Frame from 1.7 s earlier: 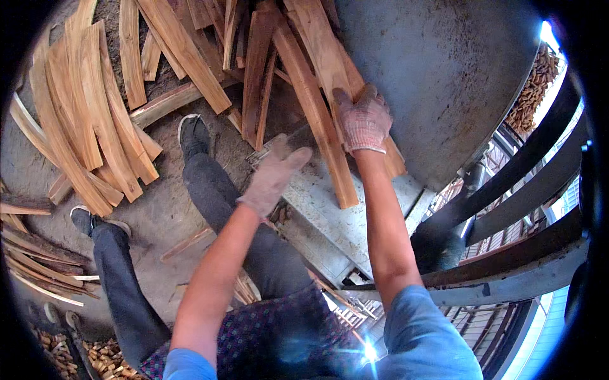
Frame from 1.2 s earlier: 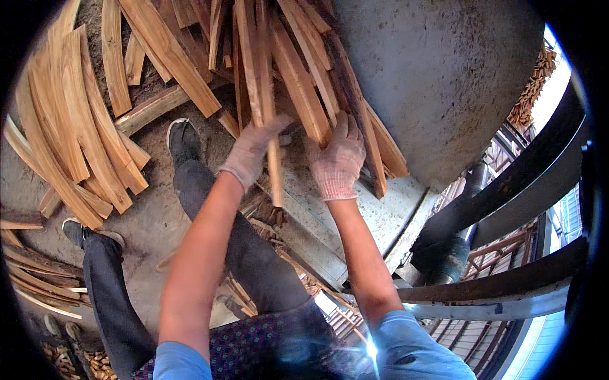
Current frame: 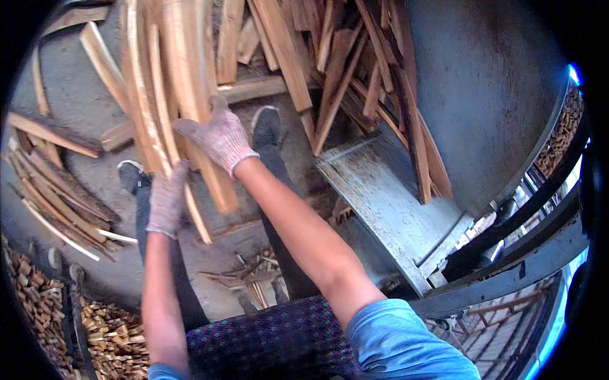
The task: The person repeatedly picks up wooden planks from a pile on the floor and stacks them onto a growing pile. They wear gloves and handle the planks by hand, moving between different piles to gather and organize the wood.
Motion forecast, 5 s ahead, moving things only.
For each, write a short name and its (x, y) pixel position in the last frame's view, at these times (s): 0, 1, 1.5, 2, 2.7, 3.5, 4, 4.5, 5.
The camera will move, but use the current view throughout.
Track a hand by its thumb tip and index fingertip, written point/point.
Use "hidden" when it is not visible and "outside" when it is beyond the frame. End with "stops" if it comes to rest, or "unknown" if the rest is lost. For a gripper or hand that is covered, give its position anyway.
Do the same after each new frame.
bundle of wide light planks: (152, 95) (152, 95) (152, 95) (152, 95) (152, 95) (152, 95) (152, 95) (170, 100) (171, 94)
bunch of tan planks: (195, 95) (201, 56) (201, 56) hidden hidden hidden hidden hidden hidden
bunch of orange planks: (283, 52) (280, 36) (258, 55) (189, 98) (158, 98) hidden hidden hidden hidden
flat pale plank: hidden hidden hidden (261, 24) (250, 24) (172, 72) (153, 96) hidden hidden
flat tan plank: hidden hidden hidden (282, 6) (282, 6) (282, 6) (239, 39) (196, 74) hidden
left hand: (185, 166)/(180, 168) (268, 56)/(262, 54) (270, 52)/(269, 57) (195, 117)/(179, 107) (149, 110)/(123, 111) (193, 106)/(178, 101) (151, 129)/(136, 128) (96, 95)/(116, 88) (117, 100)/(134, 91)
right hand: (189, 126)/(213, 112) (273, 69)/(302, 49) (262, 66)/(289, 59) (190, 136)/(221, 101) (235, 45)/(247, 47) (230, 53)/(252, 48) (256, 56)/(253, 56) (219, 36)/(201, 52) (211, 54)/(189, 66)

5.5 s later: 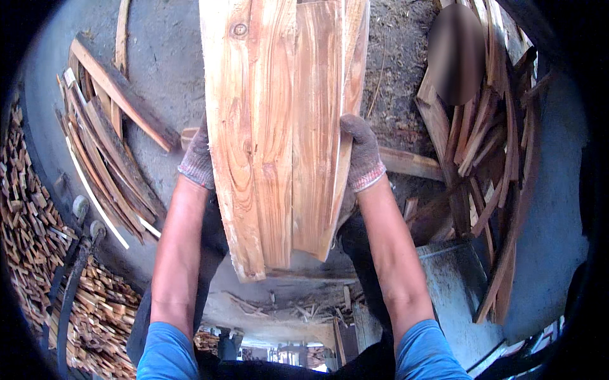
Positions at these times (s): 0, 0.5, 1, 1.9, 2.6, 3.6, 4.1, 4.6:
bundle of wide light planks: (284, 128) (295, 240) (16, 235) hidden hidden hidden hidden hidden
left hand: (206, 118)/(236, 108) (220, 297)/(242, 268) unknown
right hand: (341, 120)/(320, 114) (385, 350)/(357, 264) unknown

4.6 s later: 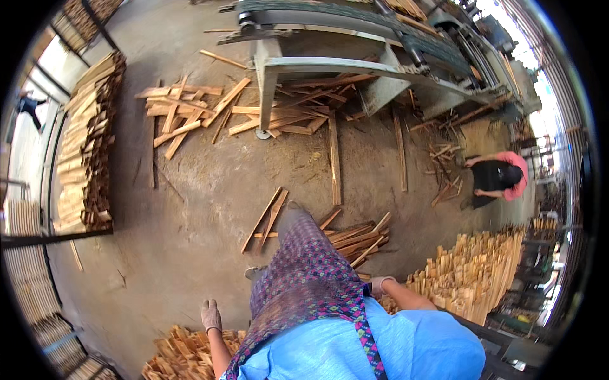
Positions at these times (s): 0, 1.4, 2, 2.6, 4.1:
long brown strip: hidden hidden hidden (339, 79) (326, 178)
left hand: (214, 301)/(209, 299) (323, 200)/(319, 196) (387, 177)/(380, 182) (404, 170)/(398, 173) (325, 114)/(322, 119)
right hand: (367, 296)/(368, 295) (411, 131)/(410, 126) (377, 108)/(371, 96) (365, 74)/(361, 69) (313, 103)/(313, 97)

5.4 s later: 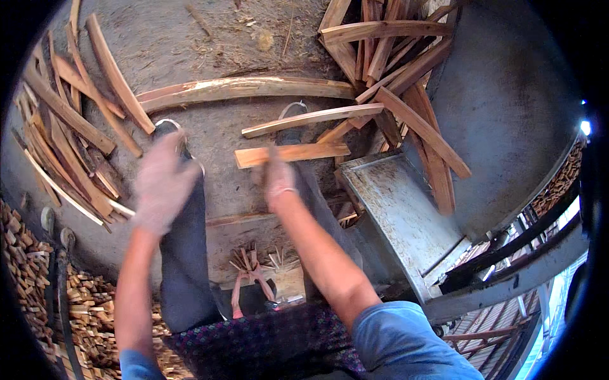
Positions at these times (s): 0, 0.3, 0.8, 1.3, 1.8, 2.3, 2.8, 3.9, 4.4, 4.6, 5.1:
pale short slat: (312, 118) (304, 116) (272, 151) (181, 21) (184, 46) (184, 46) (184, 46) hidden hidden hidden hidden
orange short slat: (293, 153) (300, 152) (264, 183) (202, 63) (215, 54) (215, 54) (215, 54) (215, 54) hidden hidden hidden
short brown plank: (423, 131) (423, 131) (423, 131) (423, 131) (370, 91) (344, 72) (344, 72) (344, 72) hidden hidden hidden
bunch of long tan planks: hidden hidden hidden (454, 147) (454, 147) (431, 135) (406, 144) (186, 88) (200, 62) (182, 48) (182, 48)
knotted light plank: hidden hidden hidden hidden hidden (387, 85) (357, 77) (357, 77) (368, 62) (279, 74) (304, 42)
pair of brown slats: hidden hidden hidden hidden hidden hidden hidden (423, 73) (423, 73) (423, 73) (404, 68)
left hand: (192, 166)/(175, 137) (294, 128)/(284, 108) (264, 198)/(247, 189) (215, 70)/(186, 52) (360, 103)/(346, 96) (416, 128)/(411, 123) (417, 143)/(414, 137) (202, 99)/(195, 93) (226, 104)/(189, 82) (267, 109)/(245, 82) (278, 73)/(266, 37)
right hand: (259, 153)/(250, 157) (267, 152)/(260, 156) (227, 215)/(232, 213) (379, 117)/(400, 95) (394, 116)/(404, 101) (435, 113)/(441, 102) (410, 119)/(408, 119) (279, 98)/(308, 80) (354, 99)/(375, 84) (287, 91)/(297, 64) (359, 69)/(360, 80)

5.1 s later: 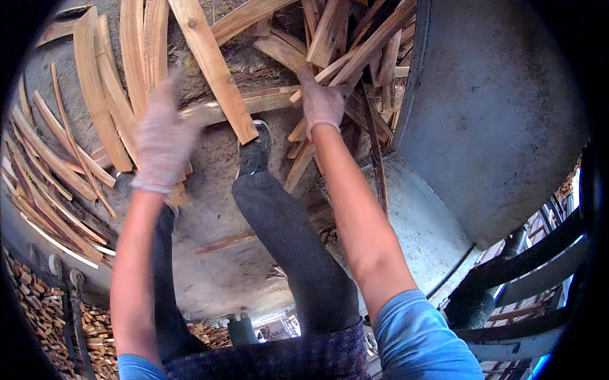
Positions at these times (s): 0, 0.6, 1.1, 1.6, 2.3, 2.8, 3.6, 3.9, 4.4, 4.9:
pale yellow plank: (328, 33) (312, 48) (177, 161) (130, 93) (139, 92) (139, 92) (139, 92) (139, 92) (139, 92) hidden
pair of brown slats: (357, 57) (331, 132) (205, 154) (154, 94) (175, 87) (175, 87) (175, 87) (175, 87) (175, 87) hidden
bunch of bark-edged strips: hidden hidden (313, 135) (313, 135) (285, 177) (176, 169) (150, 172) (176, 197) (40, 228) (40, 182)
flat orange plank: hidden hidden hidden hidden hidden (326, 122) (264, 190) (159, 288) (110, 333) (115, 131)
left hand: (199, 109)/(174, 72) (302, 65)/(292, 76) (189, 243)/(188, 225) (164, 143)/(148, 137) (278, 220)/(274, 195) (169, 267)/(144, 202) (162, 254)/(153, 212) (136, 279)/(152, 249) (82, 331)/(82, 309) (73, 214)/(57, 204)
right hand: (306, 71)/(315, 82) (317, 139)/(306, 129) (200, 227)/(229, 185) (163, 193)/(172, 180) (298, 147)/(290, 146) (298, 126)/(316, 128) (272, 251)/(279, 234) (196, 313)/(189, 291) (98, 350)/(84, 337) (103, 107)/(127, 61)

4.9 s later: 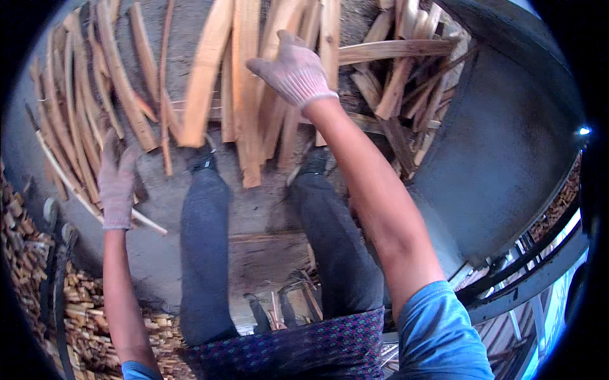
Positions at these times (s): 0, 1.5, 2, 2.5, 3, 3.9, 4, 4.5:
long brown plank: (395, 49) (313, 70) (311, 50) (311, 50) hidden hidden hidden hidden
pair of flat tan planks: hidden (379, 68) (371, 63) (354, 72) (287, 83) (285, 71) (285, 71) hidden
bunch of wide tan planks: hidden hidden hidden (415, 43) (415, 22) (371, 49) (367, 52) (336, 98)
left hand: (132, 152)/(110, 134) (272, 67)/(261, 64) (358, 92)/(343, 66) (367, 70)/(342, 68) (277, 156)/(262, 130) (354, 113)/(342, 86) (352, 106)/(338, 81) (338, 100)/(318, 94)
right hand: (253, 63)/(284, 41) (291, 144)/(305, 127) (365, 70)/(377, 74) (357, 68)/(347, 67) (388, 27)/(414, 29) (362, 33)/(372, 44) (373, 27)/(374, 34) (311, 169)/(309, 145)

